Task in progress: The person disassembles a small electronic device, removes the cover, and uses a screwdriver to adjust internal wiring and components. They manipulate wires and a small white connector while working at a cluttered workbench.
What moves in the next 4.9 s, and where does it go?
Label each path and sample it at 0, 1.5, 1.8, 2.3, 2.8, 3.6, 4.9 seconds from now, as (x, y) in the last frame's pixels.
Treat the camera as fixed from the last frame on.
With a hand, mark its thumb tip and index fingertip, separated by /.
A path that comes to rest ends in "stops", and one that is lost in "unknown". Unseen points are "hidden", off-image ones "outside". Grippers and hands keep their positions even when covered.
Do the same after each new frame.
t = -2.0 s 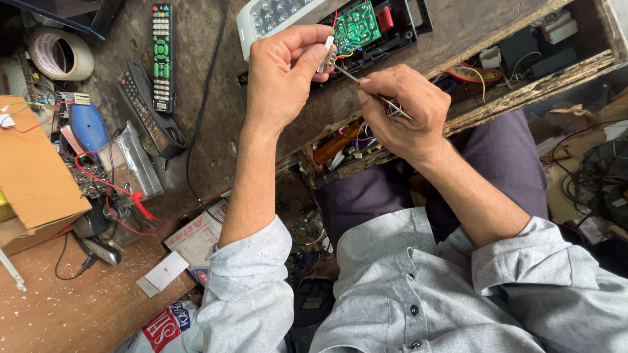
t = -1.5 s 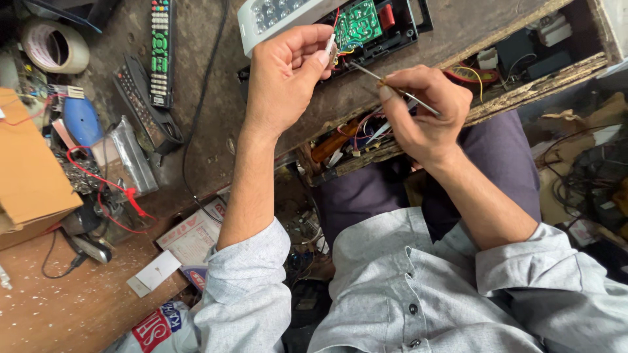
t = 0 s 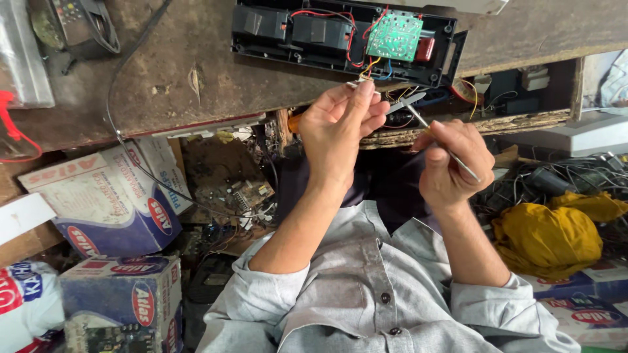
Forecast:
small screwdriver with yellow handle: (440, 141) (425, 119) (429, 132) (450, 121) (443, 125) (453, 130) (449, 131)
small white wired switch: (364, 86) (371, 90) (375, 91) (378, 89) (383, 92) (385, 90) (388, 91)
left hand: (366, 89)/(367, 88) (376, 96)/(374, 87) (378, 95)/(375, 86) (382, 94)/(376, 79) (386, 96)/(381, 81) (389, 95)/(384, 79) (392, 95)/(387, 79)
right hand: (430, 149)/(435, 124) (412, 112)/(424, 109) (418, 121)/(431, 123) (434, 112)/(449, 110) (427, 116)/(443, 110) (436, 121)/(451, 117) (432, 122)/(447, 118)

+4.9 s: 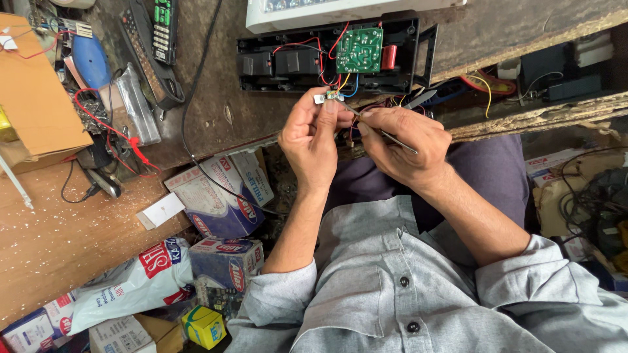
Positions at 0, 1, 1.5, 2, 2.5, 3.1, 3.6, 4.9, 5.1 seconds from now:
small screwdriver with yellow handle: (379, 128) (375, 130) (372, 130) (369, 117) (363, 124) (361, 124) (359, 121) (369, 119) (394, 103)
small white wired switch: (329, 97) (329, 98) (330, 98) (323, 99) (314, 100) (313, 99) (315, 99) stops
left hand: (330, 101)/(329, 87) (333, 101)/(332, 87) (333, 101)/(331, 87) (322, 102)/(327, 94) (312, 105)/(320, 97) (313, 105)/(319, 97) (314, 106)/(321, 97) (314, 105)/(321, 97) (317, 101)/(327, 95)
right hand: (364, 121)/(370, 117) (362, 123)/(374, 121) (361, 124)/(371, 123) (360, 113)/(368, 109) (355, 116)/(356, 113) (353, 114)/(353, 111) (351, 113)/(351, 111) (363, 112)/(365, 108) (387, 98)/(390, 90)

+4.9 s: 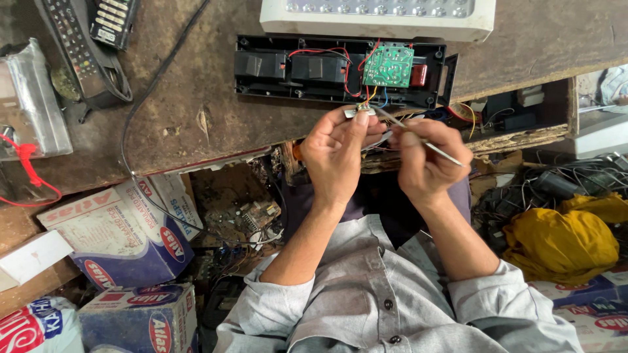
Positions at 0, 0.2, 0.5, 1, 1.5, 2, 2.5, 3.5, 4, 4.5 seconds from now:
small screwdriver with yellow handle: (417, 135) (445, 123) (453, 121) (423, 132) (420, 132) (418, 135) (410, 143) (411, 143) (406, 141) (416, 134)
small white wired switch: (359, 111) (364, 109) (370, 104) stops
left hand: (361, 115)/(363, 109) (365, 112)/(369, 107) (372, 107)/(377, 103) (370, 109)/(376, 104) stops
right hand: (411, 129)/(415, 124) (437, 118)/(443, 111) (445, 115)/(451, 109) (412, 123)/(418, 122) (407, 122)/(413, 120) (406, 124)/(412, 121) (398, 130)/(405, 128) (399, 128)/(408, 127) (392, 130)/(402, 127) (402, 123)/(407, 120)

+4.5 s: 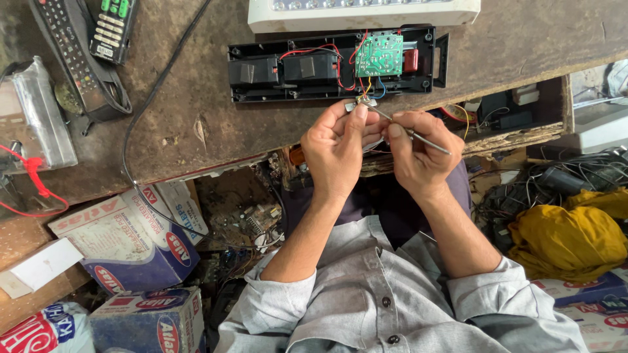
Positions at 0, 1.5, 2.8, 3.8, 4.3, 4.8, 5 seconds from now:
small screwdriver with yellow handle: (409, 130) (406, 129) (414, 123) stops
right hand: (395, 121)/(400, 117) (394, 122)/(396, 117) (400, 116)/(401, 113) stops

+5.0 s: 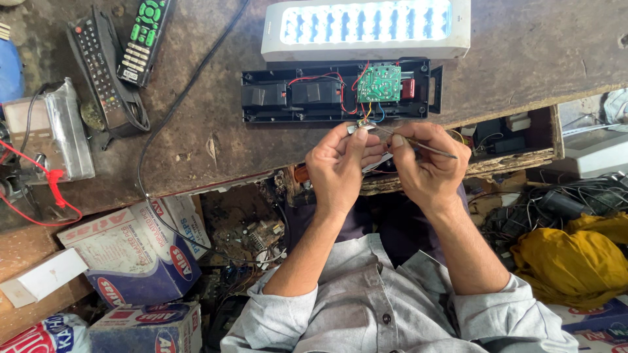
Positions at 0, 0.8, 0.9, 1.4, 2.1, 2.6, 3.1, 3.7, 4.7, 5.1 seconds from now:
small screwdriver with yellow handle: (412, 141) (412, 140) (412, 140) (412, 139) (410, 148) (405, 149) (404, 153) hidden hidden hidden
small white wired switch: (362, 126) (361, 127) (361, 127) (362, 126) (360, 125) (363, 126) (363, 128) (353, 144) stops
metal tweezers: (380, 161) (380, 161) (380, 161) (380, 161) (380, 161) (380, 161) (380, 161) (380, 161) (380, 161) (378, 184)
worn wooden drawer: (425, 151) (425, 151) (425, 151) (425, 151) (425, 151) (425, 151) (425, 151) (425, 151) (391, 166) (422, 158)
right hand: (401, 134)/(400, 131) (402, 133)/(401, 131) (402, 133)/(401, 131) (402, 133)/(401, 129) (401, 141)/(406, 138) (392, 142)/(397, 137) (392, 145)/(397, 142) (444, 178)/(442, 173) (354, 231)/(357, 220) (376, 209)/(367, 195)

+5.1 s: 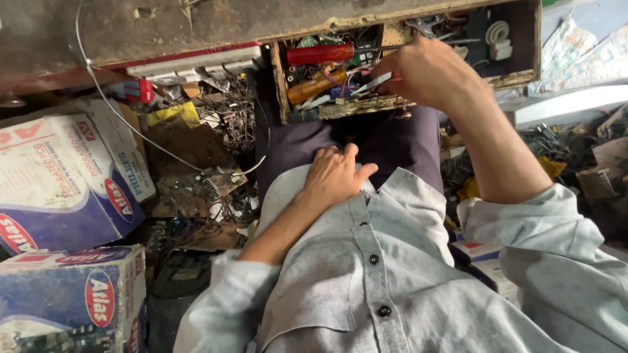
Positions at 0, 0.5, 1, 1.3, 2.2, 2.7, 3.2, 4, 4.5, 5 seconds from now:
metal tweezers: (378, 81) (412, 42) (488, 27) outside (429, 23) (421, 12) stops
left hand: (378, 169)/(357, 157) (403, 144)/(384, 120) outside outside outside outside outside outside outside outside
right hand: (386, 90)/(375, 75) (423, 40)/(422, 19) (510, 6)/outside outside outside outside outside outside outside outside

